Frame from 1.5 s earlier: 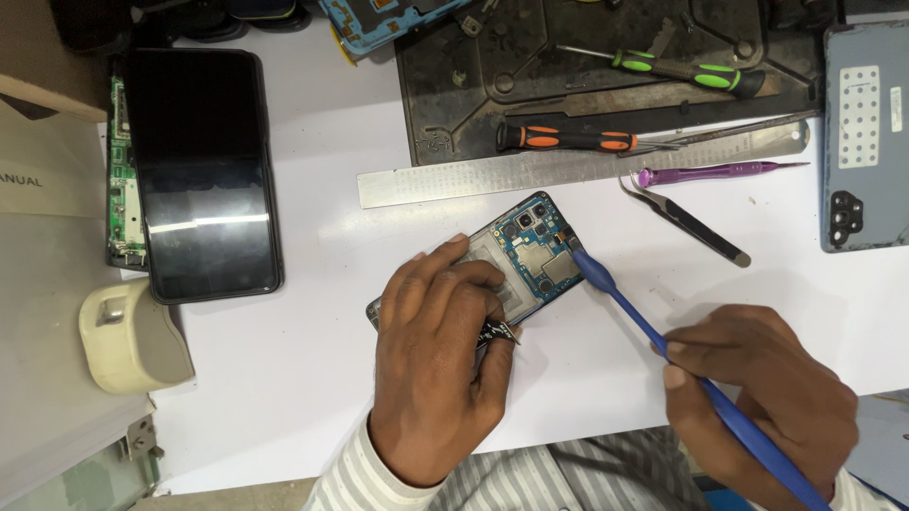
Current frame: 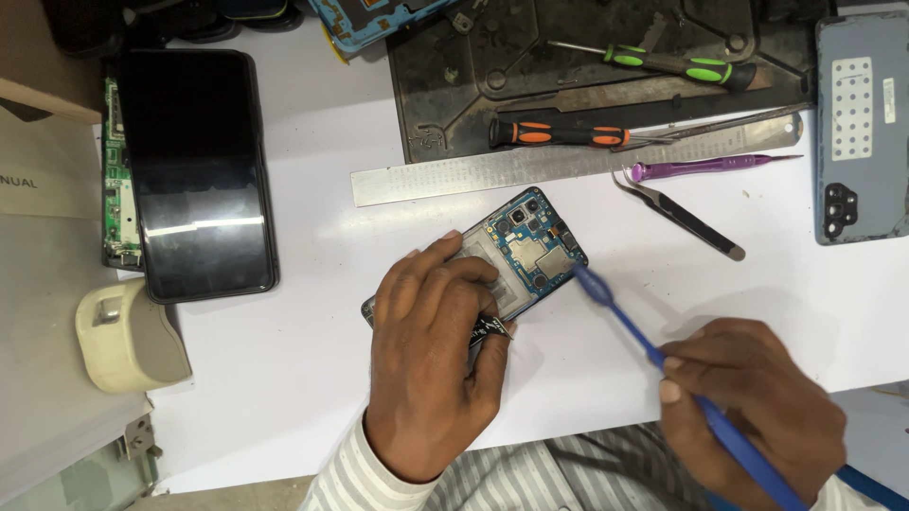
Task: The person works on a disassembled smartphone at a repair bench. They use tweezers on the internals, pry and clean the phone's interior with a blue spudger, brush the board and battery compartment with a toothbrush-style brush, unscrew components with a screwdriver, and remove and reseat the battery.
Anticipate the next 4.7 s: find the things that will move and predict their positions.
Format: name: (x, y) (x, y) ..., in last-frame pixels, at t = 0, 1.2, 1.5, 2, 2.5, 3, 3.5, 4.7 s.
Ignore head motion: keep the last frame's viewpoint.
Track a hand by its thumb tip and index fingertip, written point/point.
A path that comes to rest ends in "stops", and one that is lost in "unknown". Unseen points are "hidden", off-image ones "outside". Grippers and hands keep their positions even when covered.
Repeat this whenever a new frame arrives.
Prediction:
opened smartphone with exposed blue circuit boards: (477, 274) (505, 282) (521, 293) (534, 315) (515, 310) (560, 341) (539, 314) (433, 262)
blue toothbrush: (686, 386) (731, 369) (719, 386) (706, 367) (704, 389) (717, 310) (795, 335) (694, 314)
left hand: (499, 331)/(490, 310) (522, 335)/(465, 245) (537, 357)/(469, 264) (551, 384)/(472, 295) (536, 383)/(449, 293) (555, 412)/(531, 330) (573, 441)/(461, 211) (293, 217)/(408, 154)
right hand: (664, 375)/(683, 370) (712, 368)/(726, 342) (709, 395)/(722, 370) (691, 395)/(708, 354) (690, 417)/(705, 381) (752, 295)/(657, 287) (728, 264)/(644, 277) (730, 369)/(682, 297)

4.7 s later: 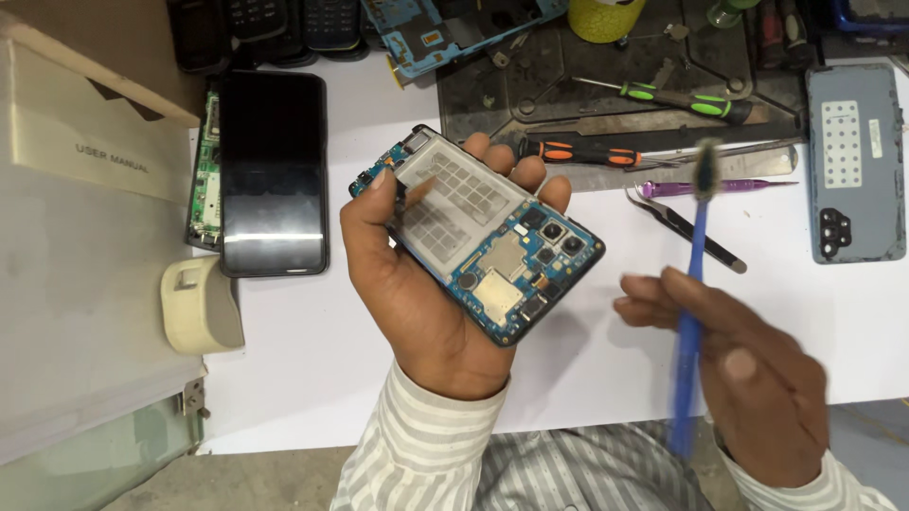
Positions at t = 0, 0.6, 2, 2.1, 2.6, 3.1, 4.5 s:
opened smartphone with exposed blue circuit boards: (477, 230) (486, 234) (447, 222) (439, 217) (467, 231) (443, 239) (465, 223)
blue toothbrush: (692, 295) (720, 298) (635, 318) (632, 315) (640, 305) (665, 308) (682, 309)
left hand: (376, 185)/(464, 145) (387, 188)/(476, 148) (375, 198)/(443, 139) (382, 201)/(435, 141) (409, 207)/(454, 153) (376, 214)/(428, 159) (397, 189)/(442, 146)
right hand: (723, 342)/(681, 280) (712, 308)/(709, 288) (644, 318)/(635, 305) (637, 316)/(630, 303) (641, 306)/(638, 294) (666, 305)/(665, 296) (682, 319)/(677, 297)

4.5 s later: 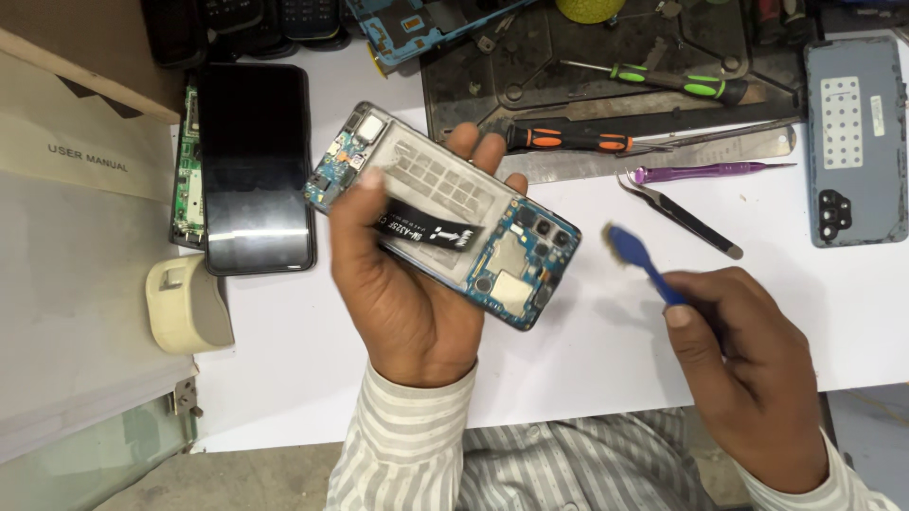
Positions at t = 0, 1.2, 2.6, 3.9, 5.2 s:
opened smartphone with exposed blue circuit boards: (443, 216) (453, 242) (531, 312) (527, 317) (550, 333)
blue toothbrush: (673, 298) (663, 363) (655, 286) (657, 263) (604, 266)
left hand: (368, 183)/(418, 136) (465, 227)/(456, 191) (546, 283)/(544, 223) (543, 333)/(569, 246) (573, 351)/(594, 223)
right hand: (673, 308)/(669, 285) (669, 381)/(652, 336) (671, 297)/(655, 253) (672, 277)/(658, 232) (639, 298)/(616, 255)

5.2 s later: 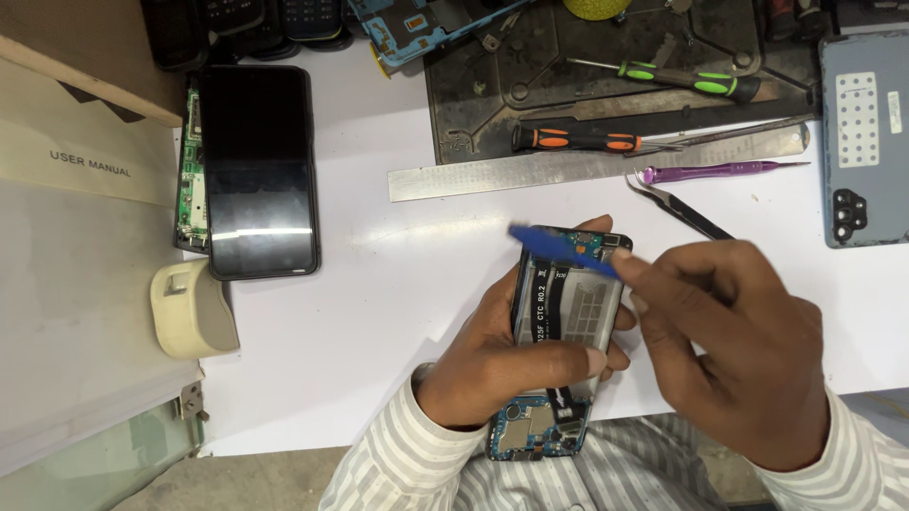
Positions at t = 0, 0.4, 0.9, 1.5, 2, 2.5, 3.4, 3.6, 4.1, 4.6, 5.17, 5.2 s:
opened smartphone with exposed blue circuit boards: (560, 341) (554, 337) (525, 336) (511, 336) (503, 328) (495, 312) (482, 280) (461, 274) (475, 253) (472, 262) (479, 266) (480, 266)
blue toothbrush: (614, 271) (618, 261) (643, 257) (631, 296) (600, 328) (570, 424) (583, 426) (608, 413) (595, 383) (666, 326) (596, 372) (593, 374)
left hand: (583, 360)/(603, 227) (550, 290)/(594, 226) (503, 244)/(573, 215) (510, 240)/(556, 204) (498, 230)/(540, 203) (467, 222)/(524, 199) (435, 199)/(482, 165) (394, 192)/(467, 187) (368, 211)/(478, 159) (375, 211)/(493, 172) (383, 215)/(498, 176) (384, 216)/(499, 175)
right hand: (649, 303)/(626, 260) (658, 288)/(636, 249) (682, 283)/(652, 240) (694, 327)/(649, 282) (657, 349)/(610, 311) (606, 440)/(570, 415) (608, 446)/(584, 414) (633, 426)/(616, 402) (618, 392)/(604, 366) (678, 327)/(680, 306) (613, 366)/(606, 351) (609, 370)/(602, 355)

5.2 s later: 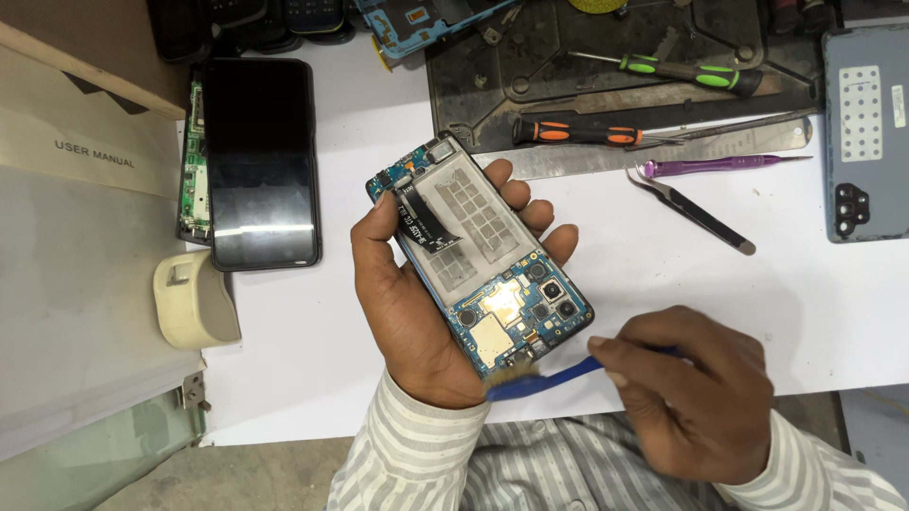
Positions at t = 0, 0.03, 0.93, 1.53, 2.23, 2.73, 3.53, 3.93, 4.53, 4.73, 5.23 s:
opened smartphone with exposed blue circuit boards: (477, 255) (478, 256) (442, 237) (446, 240) (445, 242) (439, 248) (516, 270) stops
blue toothbrush: (594, 363) (591, 365) (640, 339) (614, 332) (629, 337) (624, 337) (640, 297) (669, 287) (652, 292) (619, 301) (617, 302)
left hand: (382, 204)/(497, 166) (383, 205)/(497, 166) (357, 210)/(461, 142) (382, 226)/(469, 146) (388, 239)/(467, 151) (378, 243)/(461, 157) (448, 219)/(572, 193) (441, 209)/(569, 195) (454, 209)/(579, 199) (456, 211)/(576, 199) (449, 207)/(572, 195)
right hand: (611, 357)/(604, 342) (607, 362)/(599, 345) (658, 344)/(647, 323) (638, 338)/(622, 315) (643, 345)/(635, 321) (640, 350)/(630, 321) (696, 317)/(646, 280) (715, 303)/(680, 272) (689, 308)/(655, 277) (670, 312)/(625, 281) (676, 313)/(626, 282)

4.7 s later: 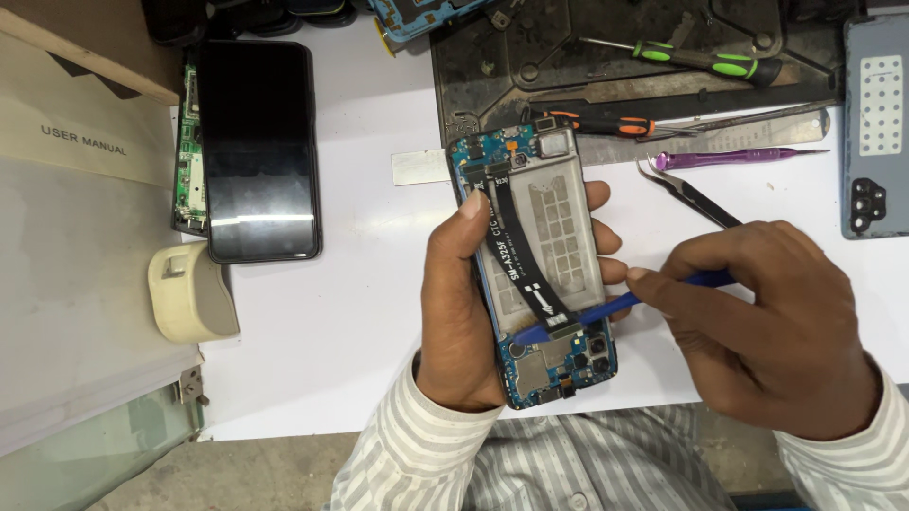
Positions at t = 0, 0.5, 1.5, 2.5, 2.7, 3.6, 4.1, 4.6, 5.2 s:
opened smartphone with exposed blue circuit boards: (531, 263) (526, 261) (463, 233) (463, 240) (450, 231) (440, 238) (433, 238) (441, 238) (425, 228)
blue toothbrush: (632, 298) (631, 299) (664, 354) (643, 327) (653, 340) (643, 371) (645, 382) (622, 385) (603, 402)
left hand: (466, 204)/(591, 192) (459, 199)/(587, 188) (389, 198)/(502, 148) (395, 205)/(495, 158) (377, 199)/(488, 149) (372, 216)/(467, 151) (368, 218)/(460, 151) (382, 217)/(474, 153) (360, 227)/(446, 145)
right hand: (684, 310)/(640, 278) (691, 311)/(641, 279) (667, 360)/(665, 330) (653, 342)/(648, 306) (659, 350)/(653, 321) (650, 387)/(646, 355) (650, 394)/(645, 364) (627, 400)/(618, 368) (606, 420)/(596, 390)

